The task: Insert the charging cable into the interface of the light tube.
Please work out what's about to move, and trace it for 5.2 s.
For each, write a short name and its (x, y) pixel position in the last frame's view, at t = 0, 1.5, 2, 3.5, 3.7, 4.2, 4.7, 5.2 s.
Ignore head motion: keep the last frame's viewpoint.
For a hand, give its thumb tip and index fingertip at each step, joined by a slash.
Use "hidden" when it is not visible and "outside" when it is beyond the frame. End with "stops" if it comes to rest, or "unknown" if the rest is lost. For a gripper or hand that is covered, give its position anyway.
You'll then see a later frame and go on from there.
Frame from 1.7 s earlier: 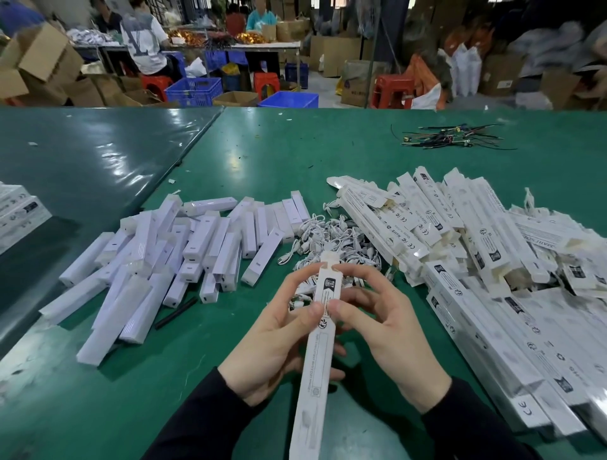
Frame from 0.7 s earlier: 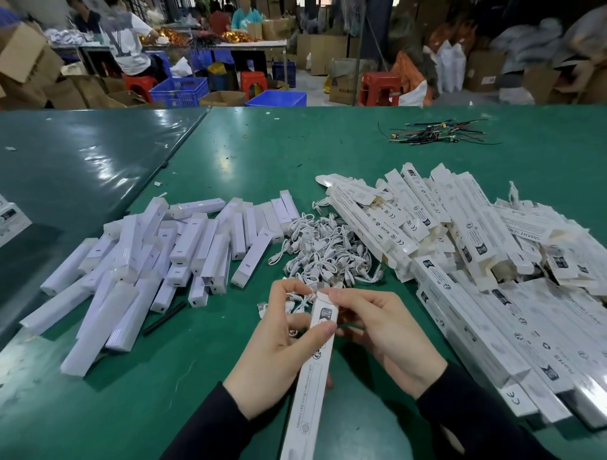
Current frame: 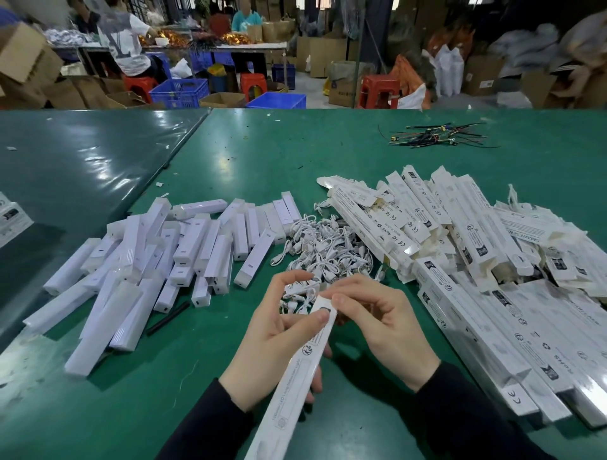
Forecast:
white printed lamp packaging box: (294, 381) (281, 298) (282, 255) (310, 275) (326, 294) (338, 305) (336, 306) (324, 298)
white light tube: (255, 258) (376, 302) (389, 271) (387, 294) (428, 302) (432, 275) (434, 275) (418, 271)
left hand: (329, 316)/(317, 280) (262, 277)/(247, 254) (264, 286)/(244, 250) (278, 321)/(284, 284) (296, 323)/(311, 289) (303, 335)/(323, 292) (292, 329)/(315, 293) (290, 321)/(305, 286)
right hand: (333, 296)/(320, 296) (407, 282)/(407, 261) (419, 290)/(433, 262) (356, 289)/(358, 239) (460, 225)/(401, 254) (475, 233)/(445, 251) (463, 241)/(447, 251) (437, 246)/(433, 251)

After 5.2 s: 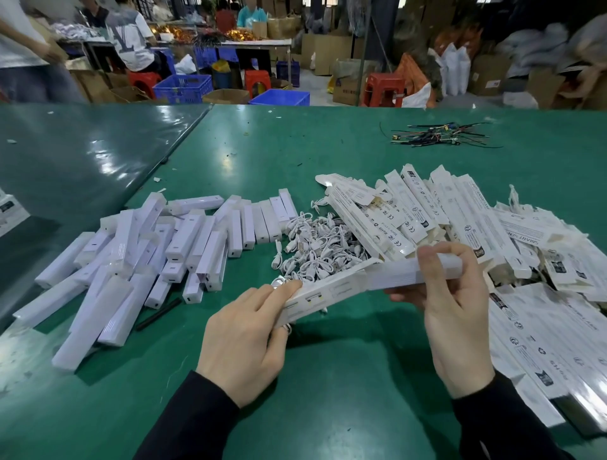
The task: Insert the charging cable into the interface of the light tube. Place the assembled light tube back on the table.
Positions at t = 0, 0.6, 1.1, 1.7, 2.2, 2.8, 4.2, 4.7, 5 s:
white printed lamp packaging box: (315, 297) (321, 302) (310, 295) (290, 307) (259, 280) (280, 301) (295, 369) (300, 374) (298, 376)
coiled white charging cable: hidden hidden hidden hidden (315, 307) (314, 327) (352, 279) (352, 303) (352, 311)
left hand: (279, 320)/(296, 285) (297, 324)/(302, 287) (270, 321)/(287, 273) (267, 324)/(282, 295) (296, 285)/(278, 300) (318, 329)/(314, 312) (330, 349)/(325, 348) (337, 366)/(329, 360) (336, 370)/(328, 365)
right hand: (430, 247)/(426, 252) (375, 271)/(377, 259) (331, 323)/(324, 301) (325, 324)/(311, 313) (307, 320)/(306, 302) (316, 318)/(323, 294) (357, 282)/(350, 257) (350, 302)/(348, 298) (350, 314)/(342, 302)

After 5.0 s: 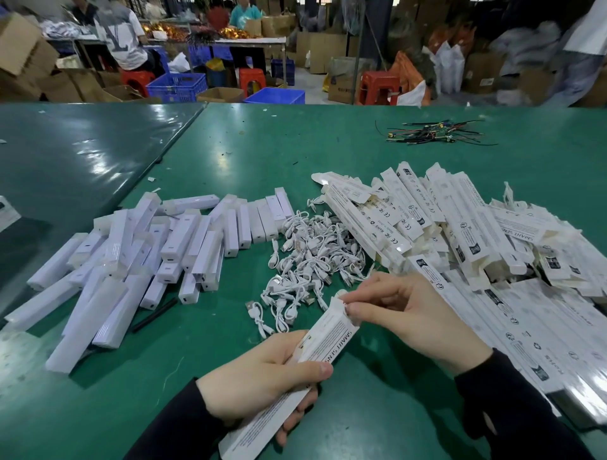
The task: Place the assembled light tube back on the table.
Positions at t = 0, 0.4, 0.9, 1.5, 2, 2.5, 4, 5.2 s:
white printed lamp packaging box: (296, 375) (292, 375) (289, 368) (296, 358) (304, 372) (312, 371) (311, 377) (299, 381)
left hand: (334, 368)/(325, 363) (330, 364)/(322, 361) (327, 354)/(321, 349) (322, 323)/(308, 262) (322, 328)/(328, 279) (335, 335)/(336, 294) (332, 332)/(317, 301) (323, 328)/(320, 287)
right hand: (347, 312)/(339, 300) (353, 315)/(344, 298) (343, 300)/(339, 318) (333, 300)/(320, 280) (331, 313)/(315, 317) (321, 313)/(323, 318) (336, 301)/(321, 304) (332, 306)/(320, 309)

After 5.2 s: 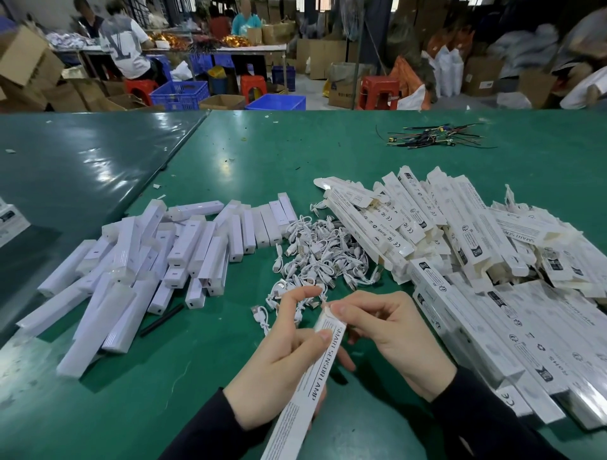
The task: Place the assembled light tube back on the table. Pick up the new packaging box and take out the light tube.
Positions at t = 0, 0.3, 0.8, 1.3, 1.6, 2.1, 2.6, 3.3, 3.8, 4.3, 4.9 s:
white printed lamp packaging box: (305, 384) (306, 384) (308, 384) (308, 380) (303, 379) (291, 389) (368, 325) (489, 329) stops
white printed lamp packaging box: (355, 228) (355, 228) (355, 228) (355, 228) (355, 228) (355, 228) (355, 228) (355, 228) (355, 228) (351, 226) (253, 297)
left hand: (329, 331)/(325, 291) (329, 329)/(329, 292) (331, 335)/(328, 293) (326, 327)/(328, 290) (320, 319)/(325, 298) (321, 326)/(324, 301) (338, 348)/(335, 311) (267, 285)/(275, 281) (220, 291)/(217, 277) (249, 283)/(246, 274) (261, 289)/(266, 263)
right hand: (337, 310)/(325, 313) (338, 306)/(323, 311) (336, 314)/(326, 315) (328, 308)/(325, 317) (323, 312)/(320, 311) (327, 319)/(316, 316) (423, 313)/(405, 296) (500, 304)/(494, 284) (351, 260)/(364, 229) (388, 247)/(389, 254) (271, 328)/(267, 331)

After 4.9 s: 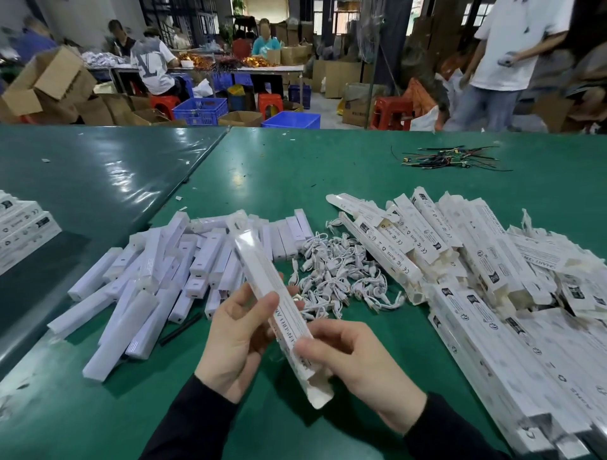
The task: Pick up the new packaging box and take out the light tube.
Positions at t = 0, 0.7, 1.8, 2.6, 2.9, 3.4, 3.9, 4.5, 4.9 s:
white printed lamp packaging box: (279, 311) (282, 326) (311, 365) (332, 381) (336, 391) (330, 388) (307, 392) (394, 396) (326, 339)
left hand: (285, 303)/(286, 278) (275, 292)/(297, 278) (328, 319)/(297, 284) (344, 345)/(328, 302) (356, 356)/(341, 326) (351, 354)/(322, 317) (330, 327)/(313, 304) (341, 357)/(354, 336) (312, 336)/(299, 335)
right hand: (290, 343)/(285, 345) (298, 343)/(283, 355) (327, 307)/(320, 301) (327, 313)/(326, 300) (342, 285)/(321, 307) (333, 300)/(319, 299) (326, 310)/(312, 308) (323, 316)/(305, 327) (250, 274)/(225, 248)

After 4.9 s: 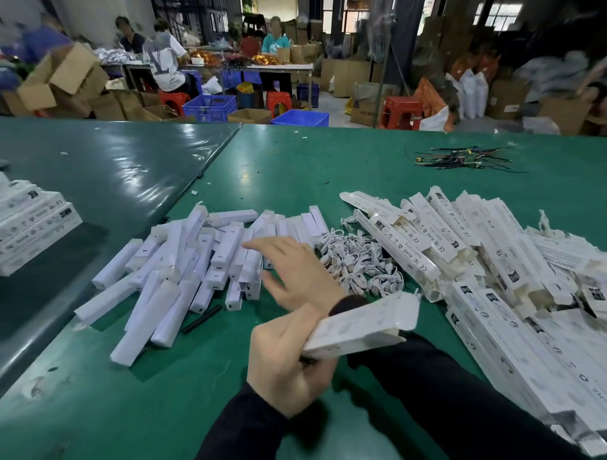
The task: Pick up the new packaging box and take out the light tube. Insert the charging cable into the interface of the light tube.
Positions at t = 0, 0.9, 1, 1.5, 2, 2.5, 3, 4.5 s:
white printed lamp packaging box: (356, 329) (367, 314) (364, 312) (344, 298) (337, 293) (344, 296) (329, 354) (332, 357)
white light tube: (250, 266) (345, 261) (393, 267) (443, 306) (433, 278) (423, 293) (420, 275) (426, 271)
left hand: (334, 328)/(323, 327) (353, 343)/(343, 320) (346, 337)/(337, 308) (346, 317)/(320, 282) (355, 318)/(332, 308) (349, 313)/(345, 313) (352, 309)/(353, 336) (358, 321)/(368, 334)
right hand: (269, 267)/(245, 241) (362, 253)/(367, 239) (408, 253)/(409, 240) (437, 278)/(408, 273) (442, 267)/(423, 252) (422, 279)/(396, 272) (434, 276)/(424, 264) (451, 261)/(426, 261)

